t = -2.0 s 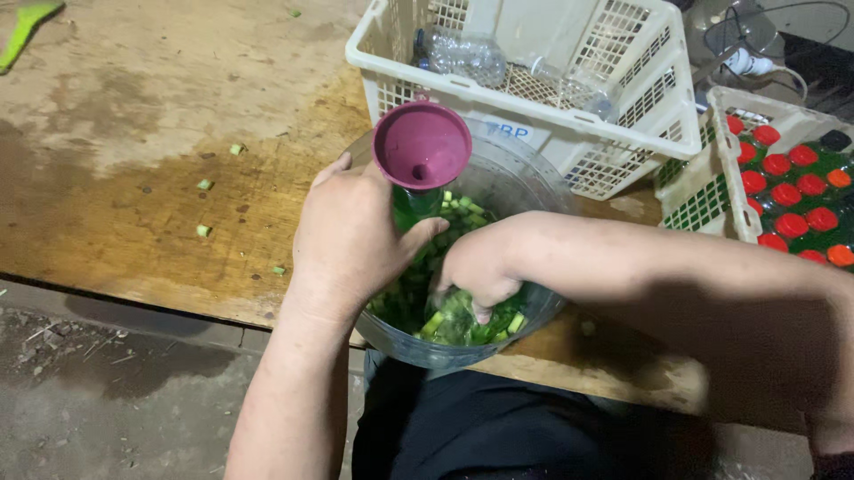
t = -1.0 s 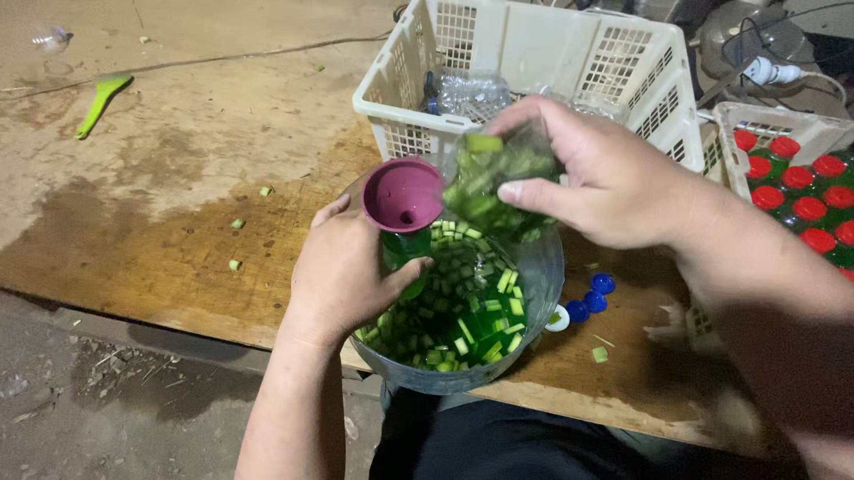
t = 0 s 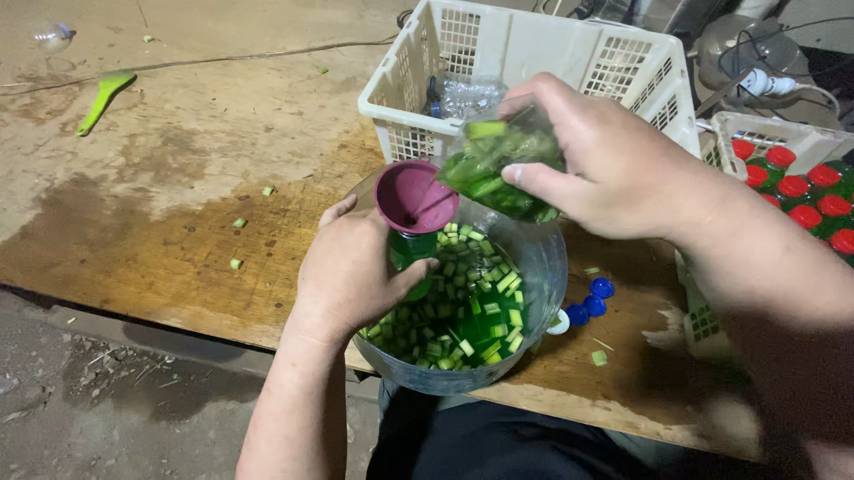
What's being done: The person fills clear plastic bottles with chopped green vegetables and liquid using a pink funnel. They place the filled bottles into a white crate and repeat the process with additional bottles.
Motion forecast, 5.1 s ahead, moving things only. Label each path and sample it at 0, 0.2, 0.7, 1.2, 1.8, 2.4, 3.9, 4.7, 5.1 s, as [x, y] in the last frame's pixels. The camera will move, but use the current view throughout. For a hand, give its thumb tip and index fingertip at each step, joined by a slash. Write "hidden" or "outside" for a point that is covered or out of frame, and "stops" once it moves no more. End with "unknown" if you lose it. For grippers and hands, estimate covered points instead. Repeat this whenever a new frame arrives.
pink funnel: [416, 197] [413, 191] [413, 189] [415, 193] [409, 190] [414, 190] [468, 259] stops
clear plastic scoop cup: [504, 169] [514, 197] [512, 171] [498, 166] [475, 288] [453, 331] stops
wide-mouth bottle of green liquid: [414, 259] [413, 255] [411, 254] [412, 256] [411, 255] [411, 255] [415, 253] [488, 200] [551, 238]
left hand: [429, 268]/[414, 218] [430, 262]/[410, 216] [427, 261]/[409, 208] [427, 267]/[410, 212] [430, 261]/[406, 206] [426, 263]/[406, 216] [431, 265]/[402, 215] [518, 200]/[488, 133] [597, 256]/[559, 169]
right hand: [520, 177]/[516, 117] [517, 200]/[498, 146] [514, 179]/[519, 116] [509, 177]/[512, 117] [484, 299]/[468, 265] [465, 261]/[467, 197] [496, 224]/[510, 206] [659, 216]/[682, 192] [600, 298]/[596, 278]

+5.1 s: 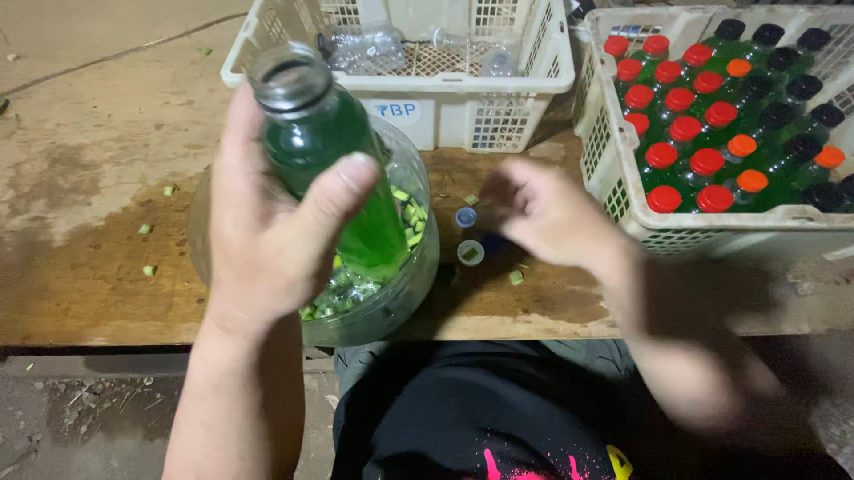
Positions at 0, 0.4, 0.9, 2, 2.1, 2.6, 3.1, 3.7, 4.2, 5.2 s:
wide-mouth bottle of green liquid: [331, 167] [448, 245] [434, 240] [439, 247] [443, 251] [480, 280] [530, 258] [543, 279] [564, 243] outside
black bottle cap: hidden hidden hidden [496, 215] [523, 193] [559, 210] [549, 222] [574, 241] [580, 215] outside
left hand: [371, 174]/[330, 95] [498, 265]/[460, 194] [480, 249]/[443, 189] [483, 259]/[449, 197] [485, 263]/[454, 199] [526, 302]/[497, 232] [575, 289]/[562, 216] [570, 324]/[583, 261] [604, 277]/[611, 215] outside
right hand: [491, 222]/[485, 203] [435, 271]/[419, 248] [443, 276]/[440, 242] [489, 234]/[507, 210] [518, 212]/[543, 183] [565, 243]/[577, 170] [578, 249]/[545, 201] [596, 274]/[553, 234] [556, 225]/[596, 211] outside

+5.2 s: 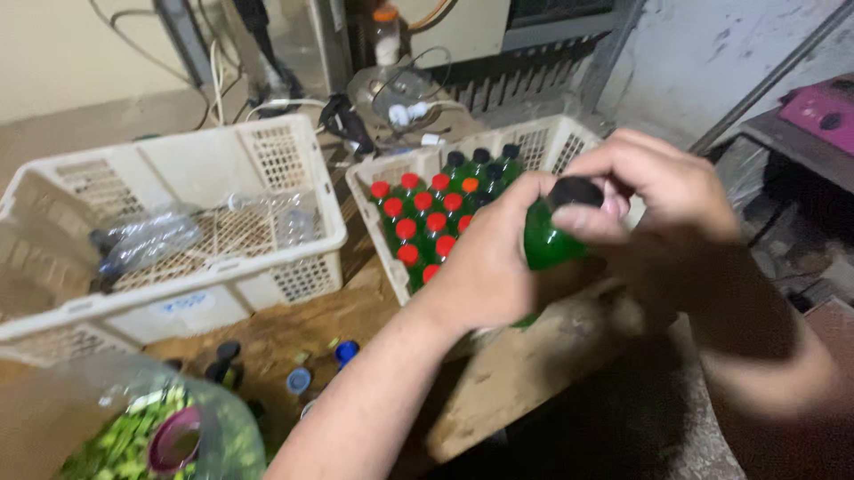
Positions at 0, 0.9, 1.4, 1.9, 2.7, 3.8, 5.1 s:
wide-mouth bottle of green liquid: [551, 240] [525, 160] [518, 171] [519, 177] [519, 176] hidden hidden
black bottle cap: [576, 196] [538, 136] [525, 156] [527, 165] [525, 159] hidden hidden
left hand: [597, 278]/[576, 200] [516, 150]/[529, 124] [513, 177]/[518, 138] [518, 178]/[519, 147] [521, 184]/[521, 152] [308, 86]/[294, 38] [93, 289]/[101, 290]
right hand: [557, 215]/[568, 187] [531, 146]/[532, 136] [518, 170]/[521, 156] [526, 183]/[529, 174] [525, 180]/[533, 164] [409, 68]/[412, 40] [216, 307]/[222, 296]

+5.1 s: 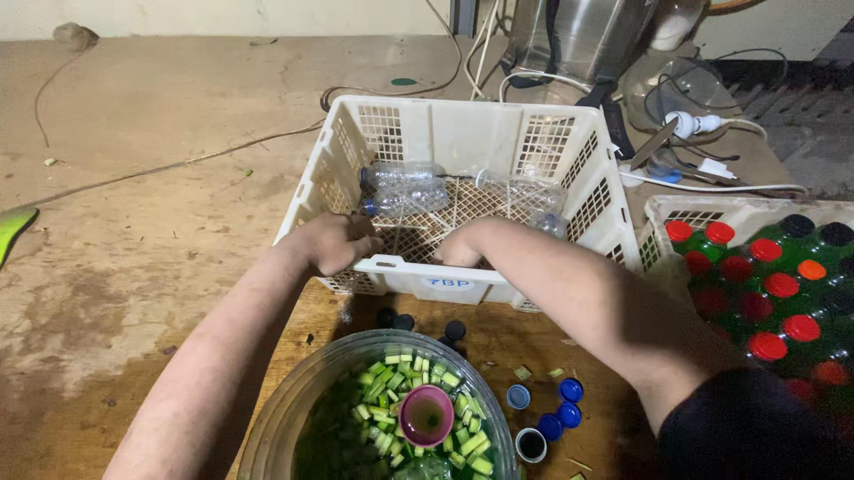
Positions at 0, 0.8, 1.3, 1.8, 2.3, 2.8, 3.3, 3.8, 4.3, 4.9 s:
pink funnel: [426, 416] [426, 416] [426, 416] [426, 416] [426, 416] [426, 416] [426, 416] [426, 416] [436, 442] [380, 457]
clear bottle with blue neck ring: [547, 217] [528, 245] [512, 232] [509, 196] [523, 171] [540, 253] [445, 191] [321, 323] [269, 474] [287, 475]
left hand: [378, 243]/[373, 241] [376, 242]/[369, 239] [378, 242]/[374, 235] [379, 242]/[363, 243] [391, 238]/[367, 251] [390, 238]/[367, 249] [448, 220]/[445, 165] [364, 374]/[340, 297] outside/[246, 439] outside/[254, 454]
right hand: [447, 287]/[443, 272] [533, 261]/[533, 235] [498, 232]/[513, 220] [499, 213]/[513, 176] [512, 190]/[531, 159] [515, 250]/[534, 248] [455, 208]/[465, 171] [426, 330]/[428, 281] [437, 431]/[399, 418] [396, 449]/[386, 433]

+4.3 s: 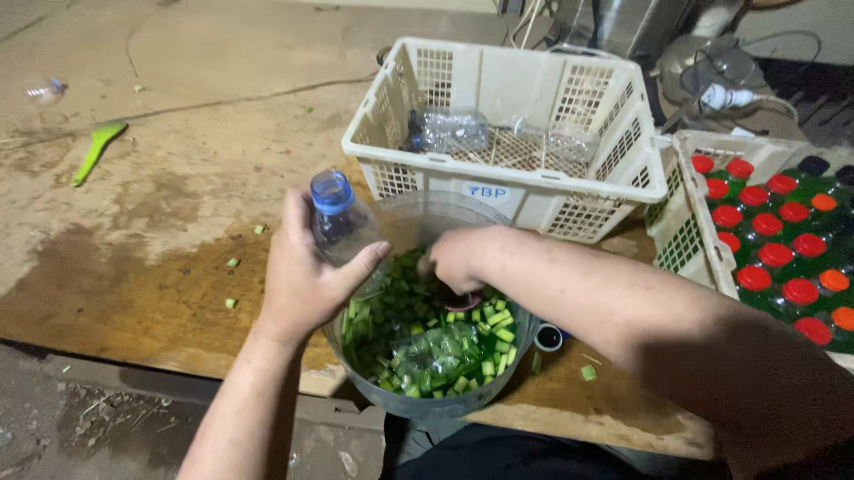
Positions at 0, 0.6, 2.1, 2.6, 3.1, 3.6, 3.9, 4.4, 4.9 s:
pink funnel: [460, 296] [430, 237] [353, 162] [332, 161] [330, 162] [262, 146] [278, 149] [331, 159] [332, 160]
clear plastic scoop cup: [435, 355] [435, 355] [435, 355] [433, 349] [438, 346] [449, 291] [452, 275] [460, 213] [463, 224]
clear bottle with blue neck ring: [347, 233] [362, 232] [376, 242] [363, 242] [355, 240] [346, 224] [351, 228] [368, 244] [371, 242]
left hand: [386, 245]/[337, 196] [400, 246]/[343, 204] [410, 252]/[356, 176] [401, 248]/[343, 180] [394, 246]/[328, 175] [375, 224]/[322, 182] [381, 232]/[323, 180] [403, 250]/[354, 188] [404, 247]/[356, 179]
right hand: [463, 285]/[429, 281] [441, 242]/[437, 221] [441, 146]/[432, 156] [459, 373]/[419, 327] [457, 361]/[395, 322] [492, 316]/[426, 270] [496, 315]/[423, 248] [468, 278]/[443, 181] [458, 276]/[462, 181]

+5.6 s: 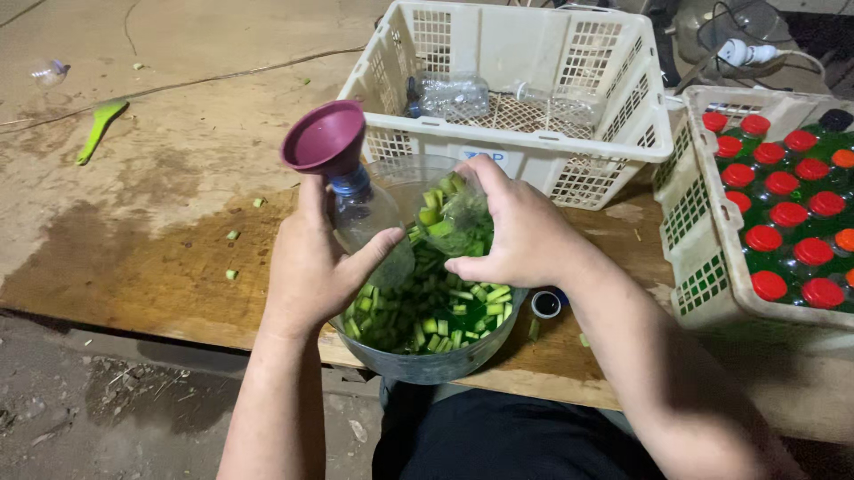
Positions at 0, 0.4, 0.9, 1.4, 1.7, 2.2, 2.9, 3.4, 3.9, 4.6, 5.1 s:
pink funnel: [324, 139] [347, 149] [377, 164] [377, 166] [375, 167] [374, 169] [376, 174] [373, 172] [376, 175] [368, 174] [357, 163]
clear plastic scoop cup: [456, 213] [471, 191] [428, 118] [405, 121] [398, 122] [392, 118] [376, 120] [380, 120] [379, 117] [419, 138] [427, 257]
clear bottle with blue neck ring: [368, 229] [374, 237] [380, 241] [379, 242] [378, 242] [377, 244] [377, 246] [377, 245] [378, 248] [374, 245] [371, 236]
left hand: [399, 232]/[340, 157] [401, 244]/[358, 172] [405, 257]/[375, 180] [405, 259]/[373, 179] [406, 260]/[372, 180] [406, 261]/[371, 179] [401, 264]/[369, 183] [405, 264]/[370, 180] [404, 267]/[371, 187] [404, 261]/[367, 185] [394, 249]/[353, 180]
right hand: [452, 267]/[459, 171] [456, 239]/[474, 142] [454, 168]/[447, 49] [448, 162]/[426, 53] [451, 163]/[419, 50] [451, 161]/[415, 48] [450, 155]/[413, 44] [453, 157]/[412, 48] [451, 159]/[405, 45] [454, 189]/[452, 74] [451, 304]/[435, 223]

